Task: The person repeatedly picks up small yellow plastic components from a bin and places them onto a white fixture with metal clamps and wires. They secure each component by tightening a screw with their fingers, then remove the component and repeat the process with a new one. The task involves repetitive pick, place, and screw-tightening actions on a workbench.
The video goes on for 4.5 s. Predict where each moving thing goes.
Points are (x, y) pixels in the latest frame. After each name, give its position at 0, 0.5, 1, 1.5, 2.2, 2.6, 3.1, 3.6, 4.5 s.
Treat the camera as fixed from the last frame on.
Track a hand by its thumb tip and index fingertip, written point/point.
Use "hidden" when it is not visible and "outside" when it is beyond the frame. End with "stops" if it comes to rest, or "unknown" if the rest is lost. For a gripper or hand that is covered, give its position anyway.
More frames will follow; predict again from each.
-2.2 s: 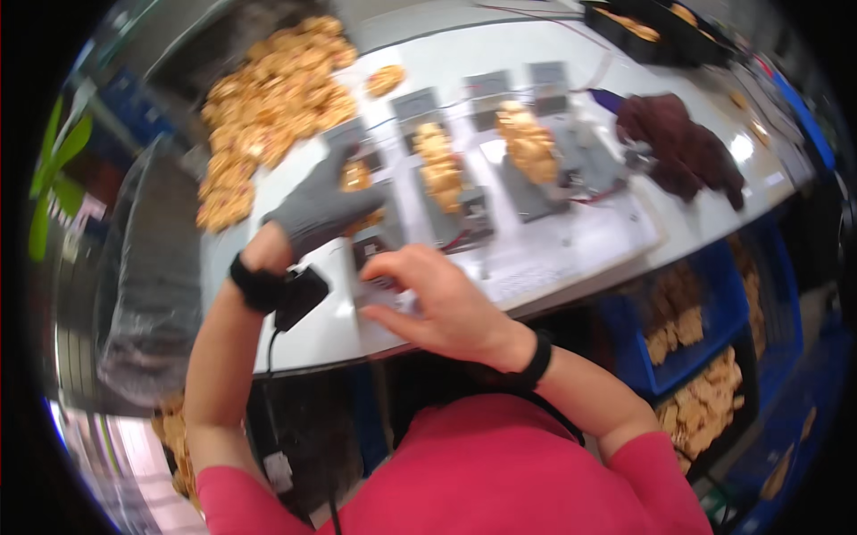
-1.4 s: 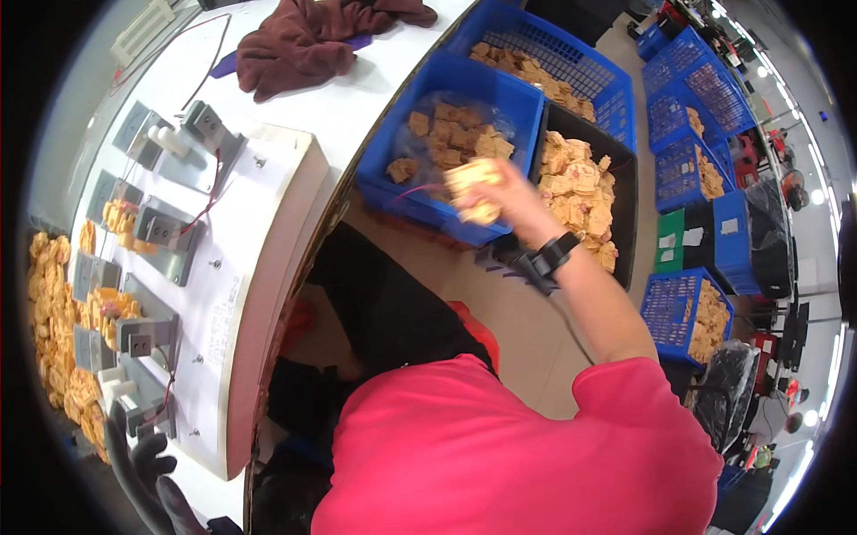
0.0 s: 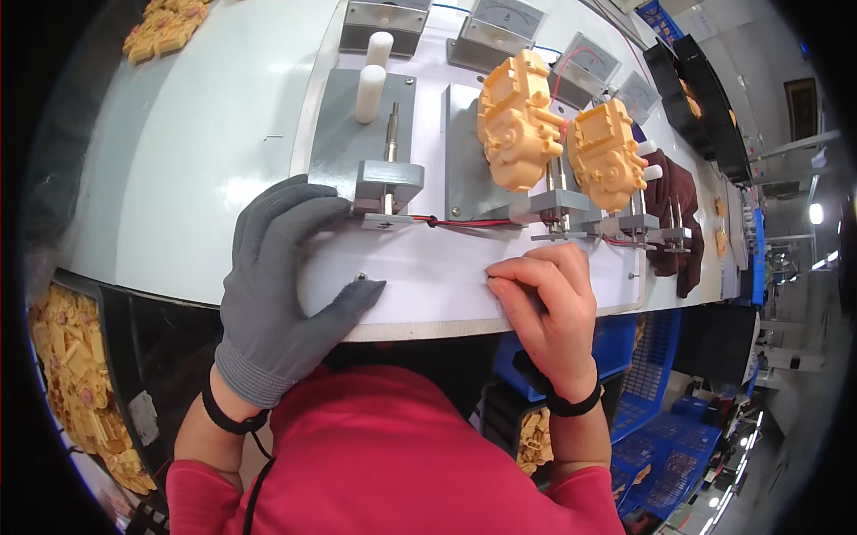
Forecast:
yellow plastic gearbox: (518, 120) (518, 120) (518, 120) (518, 120) (518, 120) (518, 120) (518, 120) (486, 135) hidden
gray sliding metal clamp: (560, 235) (560, 235) (560, 235) (560, 235) (560, 235) (560, 235) (534, 211) (499, 221) hidden
right hand: (491, 284)/(500, 270) (489, 287)/(498, 276) (489, 285)/(500, 280) (484, 289)/(494, 281) (471, 276)/(485, 256) (511, 263)/(559, 222) (504, 246)/(550, 192) (485, 254)/(512, 212) (538, 233)/(561, 190)

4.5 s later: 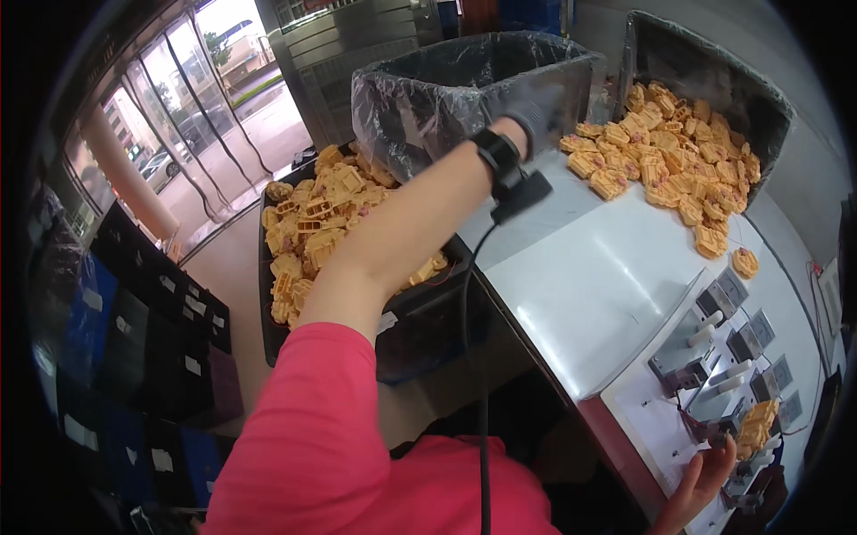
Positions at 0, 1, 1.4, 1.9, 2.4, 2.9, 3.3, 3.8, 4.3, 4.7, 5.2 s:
left hand: (561, 87)/(554, 85) (650, 369)/(655, 330) (652, 374)/(658, 337) (629, 343)/(637, 322) (623, 346)/(629, 319) (627, 352)/(638, 322) unknown
right hand: (697, 454)/(719, 440) (716, 522)/(717, 523) (715, 524)/(719, 522) (709, 519)/(712, 516) (689, 489)/(695, 486) stops

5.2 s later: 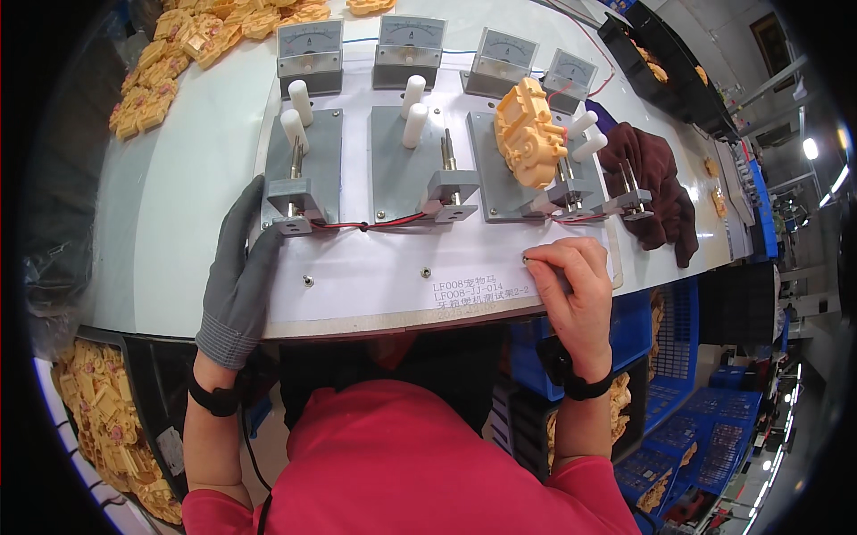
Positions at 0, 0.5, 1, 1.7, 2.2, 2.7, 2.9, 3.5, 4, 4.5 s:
yellow plastic gearbox: (529, 132) (529, 132) (529, 132) (529, 132) (537, 41) hidden hidden hidden hidden hidden
yellow plastic gearbox: (139, 116) (139, 116) (139, 116) (139, 116) (139, 116) (139, 116) (139, 116) (164, 121) (148, 174) (155, 157)
gray sliding metal clamp: (292, 225) (292, 225) (292, 225) (292, 225) (292, 225) (292, 225) (292, 225) (292, 225) (292, 225) (313, 222)
gray sliding metal clamp: (576, 213) (576, 213) (576, 213) (603, 236) (586, 241) (574, 225) (566, 212) stops

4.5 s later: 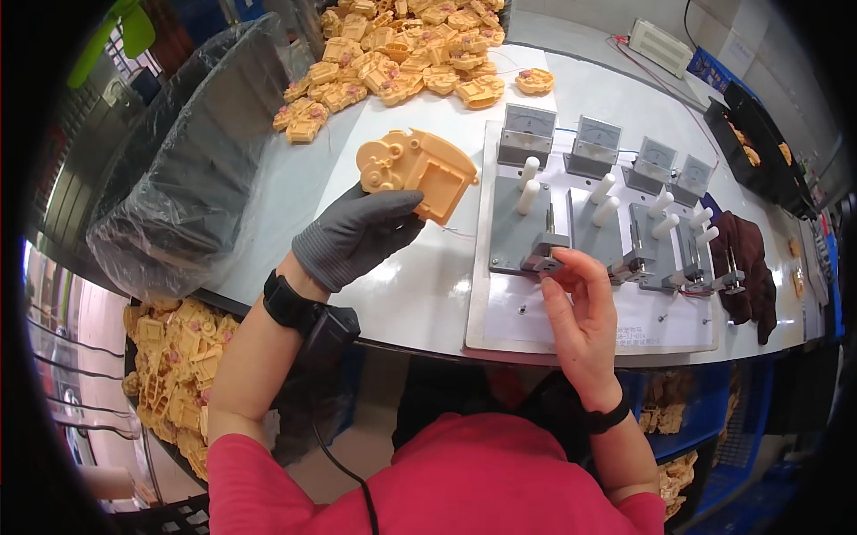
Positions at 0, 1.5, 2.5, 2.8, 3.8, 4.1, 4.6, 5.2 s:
yellow plastic gearbox: (416, 175) (449, 144) (531, 196) stops
yellow plastic gearbox: (305, 123) (305, 123) (305, 123) (304, 116) (299, 92) (530, 95) (586, 119) (579, 126)
gray sliding metal clamp: (542, 265) (550, 289) (547, 280) (548, 268) stops
gray sliding metal clamp: (632, 273) (632, 273) (632, 273) (632, 273) (632, 273) (628, 274) (623, 274) (631, 294)
left hand: (404, 195)/(416, 179) (441, 167)/(436, 130) (508, 210)/(578, 183) (346, 133)/(337, 101) (301, 104)/(314, 88) (490, 116)/(514, 93) (583, 116)/(581, 93) (564, 140)/(583, 107)
right hand: (543, 289)/(551, 256) (530, 313)/(536, 281) (541, 314)/(550, 278) (560, 309)/(581, 263) (594, 310)/(623, 276) (622, 296)/(646, 262) (618, 295)/(632, 263) (610, 317)/(628, 292)

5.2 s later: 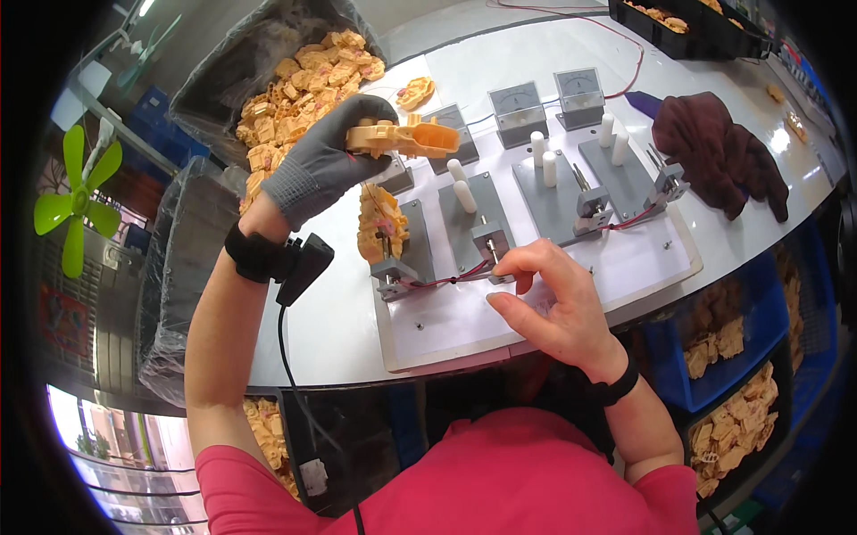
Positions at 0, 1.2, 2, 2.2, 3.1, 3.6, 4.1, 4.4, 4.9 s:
yellow plastic gearbox: (402, 138) (463, 193) stops
yellow plastic gearbox: hidden hidden (335, 143) (341, 144) (276, 196) (385, 156) (447, 144) (476, 129) (493, 115)
gray sliding metal clamp: (502, 274) (503, 273) (494, 253) stops
gray sliding metal clamp: (595, 218) (595, 218) (595, 218) (595, 218) (595, 218) (600, 213) (595, 219) (593, 219) (600, 241)
left hand: (388, 162)/(390, 121) (450, 221)/(525, 191) (316, 188)/(312, 154) (350, 164)/(341, 133) (253, 207)/(267, 179) (323, 144)/(386, 140) (424, 199)/(417, 145) (440, 175)/(445, 139) (472, 123)/(478, 96)
right hand: (497, 304)/(502, 273) (500, 296)/(505, 264) (557, 288)/(566, 237) (567, 298)/(574, 249) (579, 266)/(589, 223) (601, 232)/(611, 196) (591, 239)/(597, 204) (589, 240)/(595, 207) (578, 253)/(598, 230)

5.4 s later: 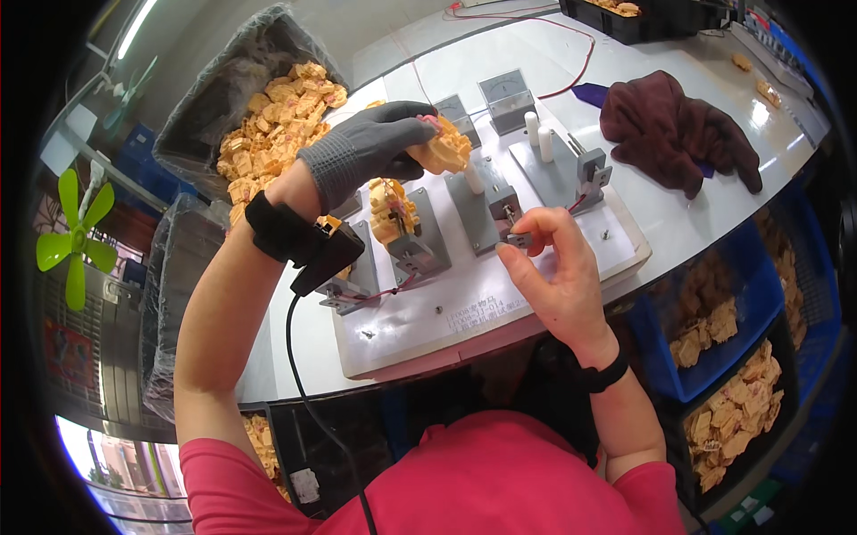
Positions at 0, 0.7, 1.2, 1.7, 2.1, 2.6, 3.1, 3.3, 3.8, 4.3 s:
yellow plastic gearbox: (441, 144) (470, 167) stops
gray sliding metal clamp: (518, 239) (517, 237) (504, 219) stops
left hand: (433, 123)/(437, 120) (487, 180)/(483, 136) (282, 274)/(269, 231) (373, 342)/(356, 307) (371, 343)/(352, 309) (379, 340)/(368, 325) (367, 342)/(363, 335) (365, 338)/(363, 333) (362, 336)/(362, 330) (381, 339)/(373, 330)
right hand: (502, 255)/(519, 230) (506, 252)/(520, 227) (528, 238)/(545, 209) (540, 235)/(546, 229) (541, 243)/(540, 242) (555, 271)/(552, 259) (535, 276)/(532, 266) (528, 280)/(527, 270) (526, 279)/(527, 275) (487, 306)/(476, 284)

